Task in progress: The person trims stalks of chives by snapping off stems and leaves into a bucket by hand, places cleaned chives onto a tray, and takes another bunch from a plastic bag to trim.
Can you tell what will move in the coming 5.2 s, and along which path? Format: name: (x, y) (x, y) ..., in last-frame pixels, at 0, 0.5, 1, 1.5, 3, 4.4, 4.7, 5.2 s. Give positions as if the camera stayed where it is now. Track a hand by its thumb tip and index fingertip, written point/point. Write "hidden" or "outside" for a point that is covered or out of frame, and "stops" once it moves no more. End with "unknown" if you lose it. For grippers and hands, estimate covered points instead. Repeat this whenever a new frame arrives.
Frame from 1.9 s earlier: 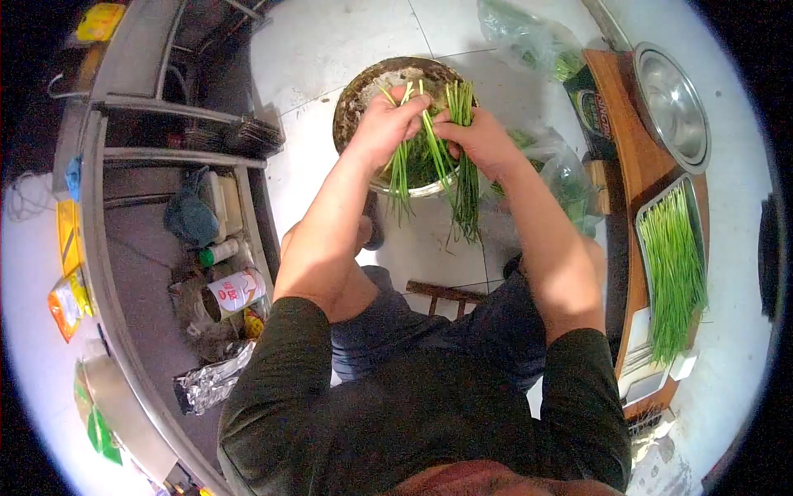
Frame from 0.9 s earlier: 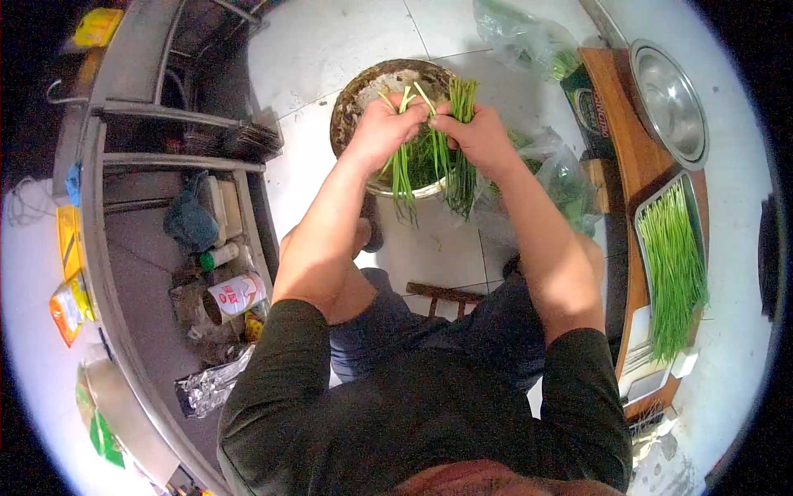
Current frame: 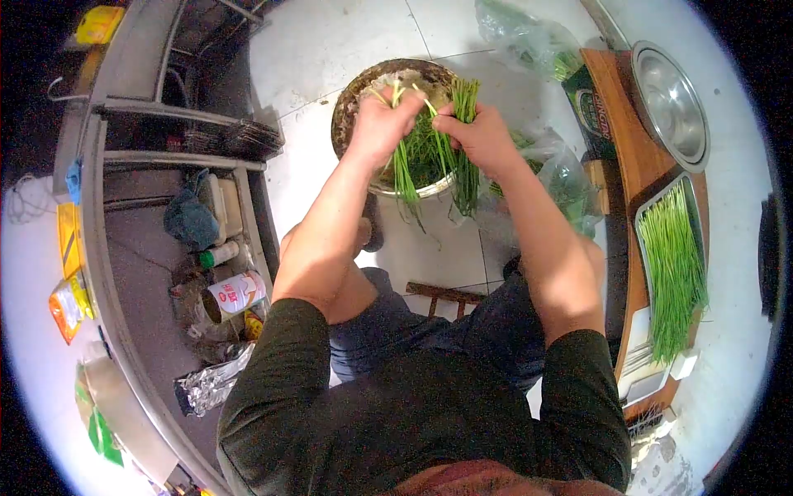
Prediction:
bunch of green chives: (400, 156) (393, 162) (377, 163) (406, 160) (402, 161) (396, 189) (390, 186) (407, 184)
left hand: (418, 96)/(417, 106) (421, 104)/(416, 120) (392, 90)/(392, 98) (426, 93)/(428, 111) (426, 102)/(423, 112) (424, 106)/(420, 116) (399, 85)/(395, 91) (425, 90)/(425, 110)

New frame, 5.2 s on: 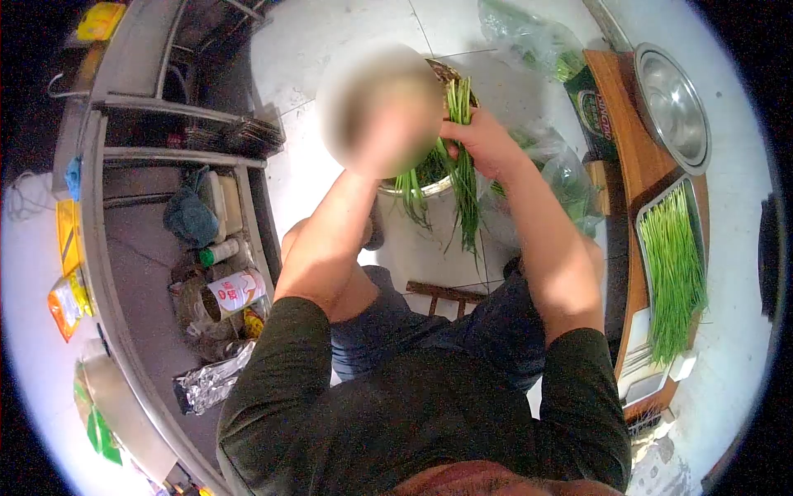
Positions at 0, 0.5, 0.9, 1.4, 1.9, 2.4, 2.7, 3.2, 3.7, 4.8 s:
bunch of green chives: (409, 182) (409, 183) (408, 161) (397, 153) (402, 154) (388, 157) (379, 153) (401, 157) (392, 152) (407, 156)
bunch of green chives: (463, 161) (463, 162) (465, 166) (479, 151) (471, 153) (474, 158) (476, 156) (471, 154) (473, 156) (460, 166)
left hand: (429, 89)/(428, 109) (435, 103)/(436, 110) (438, 105)/(434, 113) (414, 90)/(408, 95) (431, 102)/(425, 107) (425, 104)/(423, 111) (384, 75)/(381, 85) (428, 101)/(423, 106) (402, 80)/(403, 90) (425, 90)/(431, 98)
right hand: (435, 127)/(434, 127) (430, 133)/(430, 132) (429, 136)/(428, 132) (467, 99)/(468, 102) (440, 117)/(446, 113) (442, 121)/(445, 118) (447, 118)/(448, 116) (440, 120)/(444, 114) (442, 117)/(443, 118) (439, 132)/(432, 121)

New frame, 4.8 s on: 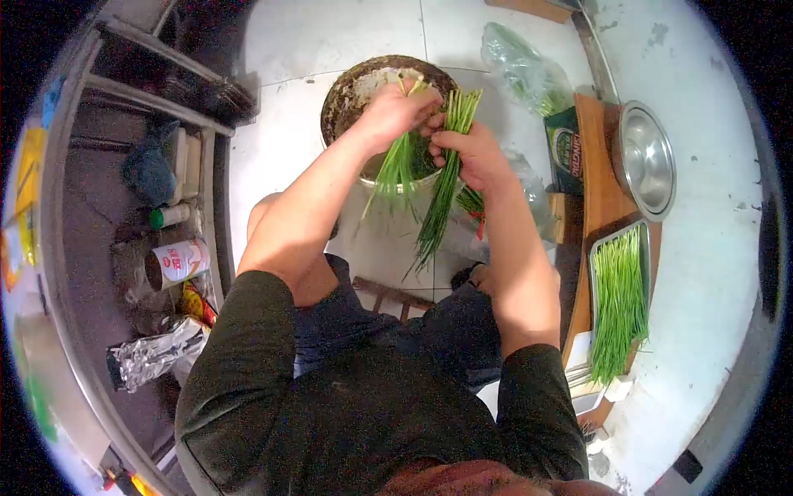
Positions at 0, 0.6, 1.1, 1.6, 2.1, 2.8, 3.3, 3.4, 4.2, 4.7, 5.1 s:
bunch of green chives: (400, 151) (378, 160) (371, 158) (361, 151) (374, 152) (376, 161) (366, 149) (373, 150) (378, 162) stops
bunch of green chives: (449, 171) (458, 168) (578, 233) (561, 218) (542, 202) (458, 153) (462, 157) (460, 158) (454, 157) (454, 162) (446, 166)
left hand: (435, 94)/(437, 103) (427, 103)/(425, 111) (415, 95)/(413, 101) (403, 79)/(400, 87) (414, 79)/(412, 87) (429, 95)/(424, 101) (401, 71)/(393, 76) (415, 81)/(406, 85) (422, 87)/(422, 92) (426, 84)/(425, 98) (438, 99)/(436, 110)
right hand: (438, 136)/(432, 124) (476, 119)/(472, 117) (550, 177)/(554, 183) (533, 268)/(534, 269) (533, 140)/(535, 147) (440, 114)/(447, 110) (449, 115)/(454, 112) (445, 113)/(450, 109) (441, 115)/(439, 113) (445, 110)/(443, 109) (438, 135)/(431, 124)

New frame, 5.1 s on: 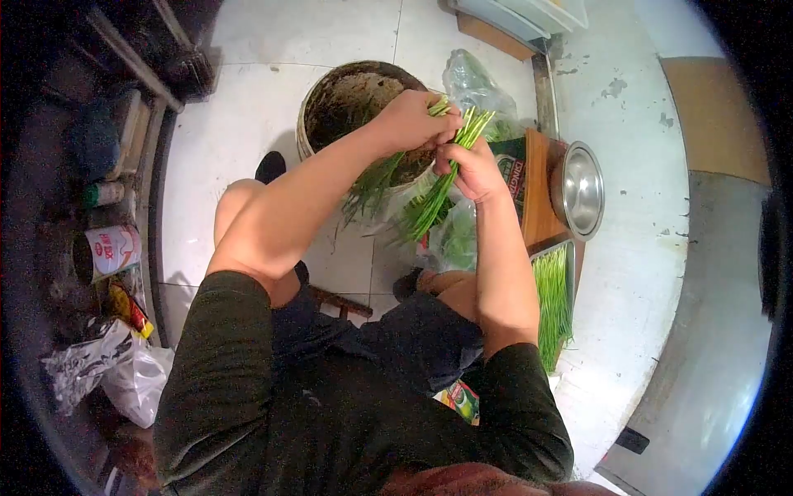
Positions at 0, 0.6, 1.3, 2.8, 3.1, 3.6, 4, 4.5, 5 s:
bunch of green chives: (384, 169) (382, 161) (388, 169) (389, 170) (384, 168) (372, 155) (387, 171) (389, 159) (397, 166)
bunch of green chives: (445, 179) (460, 168) (459, 175) (453, 173) (457, 176) (460, 174) (455, 174) stops
left hand: (458, 119)/(448, 128) (442, 110)/(433, 111) (448, 112)/(437, 116) (449, 120)/(440, 123) (446, 118)/(435, 118) (420, 94)/(407, 98) (451, 126)/(442, 127) (435, 100)/(428, 106) (448, 113)/(439, 116)
right hand: (444, 150)/(439, 139) (478, 130)/(473, 125) (450, 135)/(452, 135) (449, 135)/(448, 132) (451, 138)/(446, 137) (459, 135)/(451, 134) (455, 130)/(447, 131) stops

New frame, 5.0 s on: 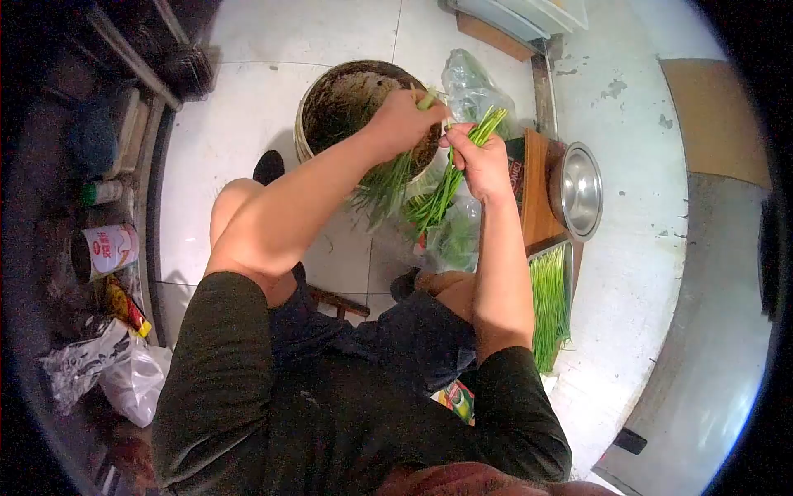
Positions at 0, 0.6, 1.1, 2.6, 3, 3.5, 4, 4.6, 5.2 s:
bunch of green chives: (395, 166) (387, 173) (396, 147) (386, 170) (389, 163) (389, 167) (376, 162) (380, 170) (382, 170)
left hand: (447, 112)/(438, 116) (447, 121)/(439, 125) (430, 82)/(423, 91) (449, 118)/(441, 122) (446, 111)/(440, 111) (445, 112)/(438, 115) (437, 110)/(424, 112) stops
right hand: (451, 132)/(447, 132) (451, 134)/(449, 133) (450, 136)/(448, 137) (432, 138)/(427, 136) (468, 126)/(456, 137) (445, 136)/(449, 137) (450, 137)/(450, 140) (450, 133)/(447, 136) (447, 132)/(445, 135)

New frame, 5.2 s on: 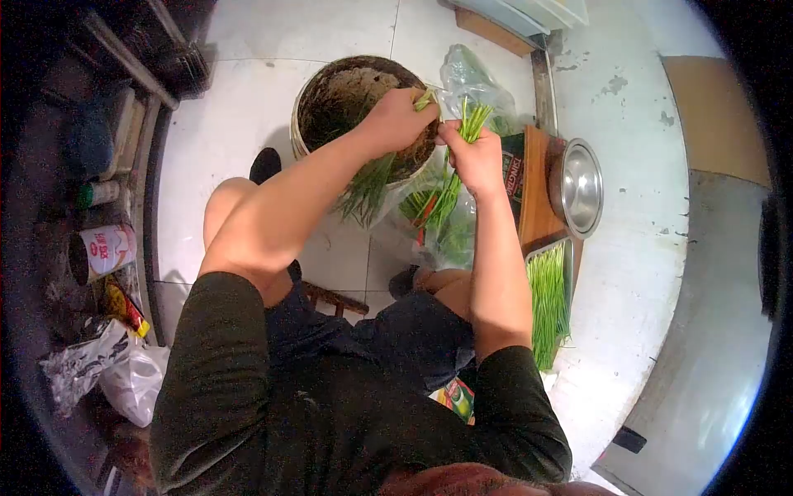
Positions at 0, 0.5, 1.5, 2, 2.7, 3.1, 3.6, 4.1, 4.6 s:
bunch of green chives: (378, 167) (364, 161) (352, 160) (358, 163) (368, 156) (368, 154) (368, 163) (375, 168) (380, 172)
left hand: (438, 109)/(426, 111) (422, 98)/(404, 106) (415, 130)/(406, 120) (415, 144)/(422, 137) (418, 120)/(422, 125) (418, 116)/(420, 121) (434, 118)/(424, 119) (441, 134)/(440, 130) (445, 139)/(447, 132)
right hand: (445, 128)/(443, 132) (453, 131)/(449, 131) (462, 126)/(458, 126) (435, 130)/(429, 125) (440, 124)/(437, 124) (440, 129)/(439, 133) (433, 136)/(430, 134) (430, 143)/(426, 133) (434, 148)/(432, 134)

